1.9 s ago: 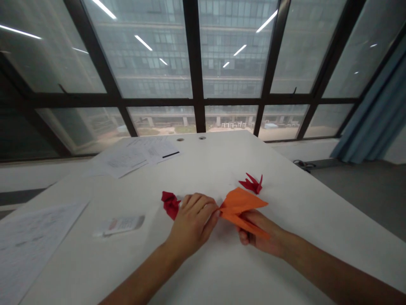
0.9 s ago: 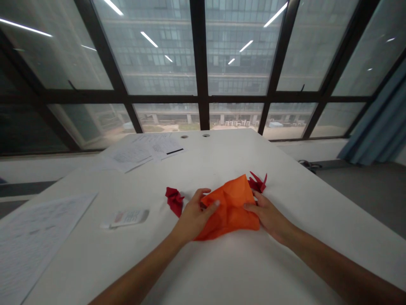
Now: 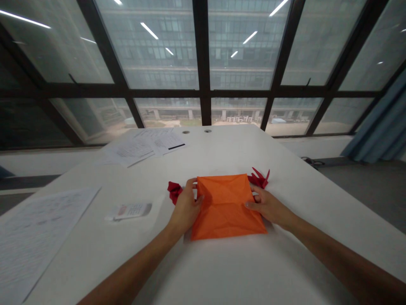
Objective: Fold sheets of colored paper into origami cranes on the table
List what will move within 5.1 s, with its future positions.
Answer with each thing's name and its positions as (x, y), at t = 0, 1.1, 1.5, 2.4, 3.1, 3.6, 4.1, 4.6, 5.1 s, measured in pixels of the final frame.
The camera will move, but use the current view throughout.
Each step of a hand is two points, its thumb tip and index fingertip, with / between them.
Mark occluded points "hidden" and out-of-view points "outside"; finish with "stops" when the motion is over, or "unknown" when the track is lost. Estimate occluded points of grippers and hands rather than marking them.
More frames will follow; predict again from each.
orange origami paper: (226, 207) (222, 197) (226, 192) (223, 198) (223, 200) (222, 198) (225, 204) stops
left hand: (202, 195)/(201, 181) (206, 195)/(214, 191) (204, 193)/(201, 175) (221, 217)/(220, 209) (217, 212)/(219, 207) (219, 211)/(217, 215) (220, 202)/(217, 218) (220, 215)/(225, 203) (216, 200)/(219, 194)
right hand: (244, 205)/(240, 191) (249, 201)/(243, 204) (250, 195)/(255, 207) (248, 216)/(236, 210) (249, 204)/(241, 208) (249, 201)/(247, 193) (240, 220)/(232, 216) (240, 220)/(237, 219) (235, 236)/(228, 226)

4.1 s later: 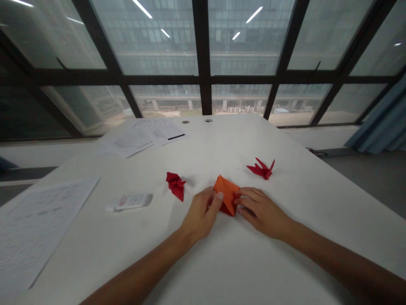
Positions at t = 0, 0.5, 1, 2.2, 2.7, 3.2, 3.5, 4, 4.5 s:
orange origami paper: (226, 195) (228, 199) (227, 197) (241, 198) (233, 197) (229, 195) (227, 193) (223, 191) (225, 191)
left hand: (222, 193)/(219, 208) (222, 205)/(227, 194) (218, 191)/(221, 185) (233, 219)/(244, 206) (231, 219)/(237, 205) (235, 219)/(234, 207) (230, 207)/(230, 208) (228, 207)/(234, 202) (229, 206)/(230, 202)
right hand: (242, 210)/(234, 206) (242, 210)/(239, 209) (237, 225)/(230, 216) (251, 190)/(257, 177) (265, 197)/(249, 195) (254, 199)/(247, 200) (251, 194)/(245, 187) (245, 210)/(234, 207) (253, 191)/(248, 185)

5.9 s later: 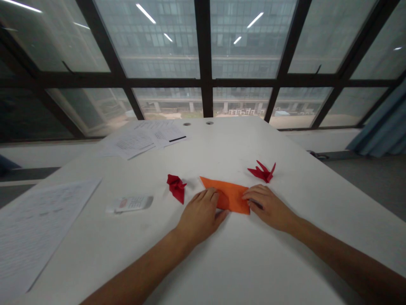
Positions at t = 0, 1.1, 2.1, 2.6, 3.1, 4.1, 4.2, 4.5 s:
left hand: (226, 210)/(223, 196) (229, 210)/(221, 206) (227, 209)/(220, 205) (223, 207)/(220, 206) (219, 203)/(227, 186) (222, 206)/(229, 201) (223, 206)/(229, 201) (222, 206)/(227, 198)
right hand: (251, 202)/(243, 201) (250, 195)/(247, 196) (250, 200)/(244, 201) (250, 197)/(246, 198) (245, 216)/(232, 201) (248, 205)/(240, 191) (249, 203)/(242, 189) (247, 212)/(234, 200)

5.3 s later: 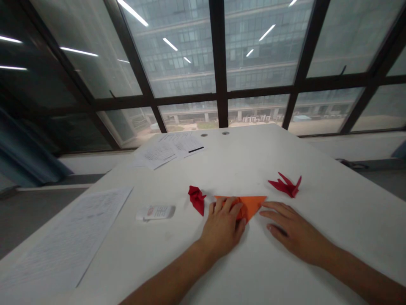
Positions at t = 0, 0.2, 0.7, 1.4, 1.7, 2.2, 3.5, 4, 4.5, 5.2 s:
orange origami paper: (246, 206) (246, 207) (245, 205) (251, 204) (259, 199) (253, 195) (260, 217) (259, 218) (257, 215) (261, 222)
left hand: (244, 220)/(245, 207) (244, 221)/(245, 207) (244, 220)/(243, 203) (238, 213)/(235, 193) (243, 206)/(245, 212) (244, 208)/(237, 196) (247, 219)/(245, 216) (254, 229)/(256, 220) (258, 228)/(254, 216) (261, 237)/(260, 216)
right hand: (271, 226)/(259, 215) (270, 226)/(259, 213) (272, 223)/(261, 207) (276, 207)/(278, 212) (277, 202)/(279, 201) (277, 205)/(271, 199) (268, 236)/(254, 209) (266, 239)/(255, 213) (264, 236)/(257, 211) (262, 230)/(261, 214)

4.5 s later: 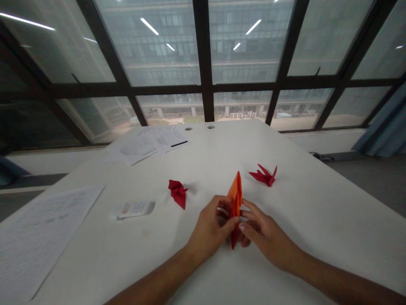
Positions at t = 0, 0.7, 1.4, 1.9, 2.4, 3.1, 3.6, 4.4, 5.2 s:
orange origami paper: (235, 206) (238, 211) (237, 205) (235, 203) (236, 204) (235, 208) (235, 209) (232, 214) (234, 214)
left hand: (235, 217)/(233, 207) (238, 225)/(238, 206) (221, 205)/(227, 200) (223, 201)/(220, 197) (222, 205)/(220, 197) (227, 200)/(223, 197) (224, 209)/(231, 196) (218, 214)/(230, 201) (227, 219)/(237, 203)
right hand: (241, 224)/(236, 202) (239, 219)/(239, 204) (254, 200)/(251, 200) (250, 199)/(255, 202) (251, 199)/(256, 199) (250, 203)/(250, 200) (247, 205)/(250, 197) (249, 216)/(236, 203) (244, 223)/(233, 207)

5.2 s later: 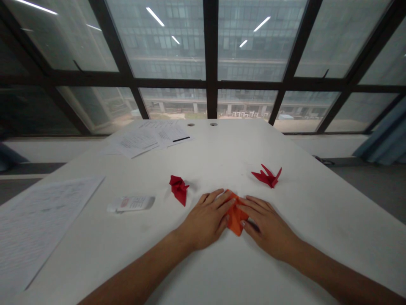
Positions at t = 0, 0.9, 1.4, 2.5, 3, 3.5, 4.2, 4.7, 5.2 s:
orange origami paper: (235, 213) (235, 207) (237, 217) (238, 225) (236, 223) (234, 218) (230, 221) (231, 229) (234, 231)
left hand: (228, 218)/(239, 202) (232, 226)/(239, 208) (229, 224)/(236, 201) (237, 236)/(243, 207) (221, 228)/(235, 211) (229, 213)/(233, 212) (228, 214)/(233, 197) (227, 215)/(231, 213) (234, 229)/(227, 219)
right hand: (245, 223)/(235, 206) (253, 211)/(245, 205) (253, 208)/(248, 210) (248, 217)/(247, 216) (246, 230)/(244, 227) (247, 227)/(238, 213) (242, 250)/(230, 234) (243, 246)/(231, 236) (244, 241)/(232, 223)

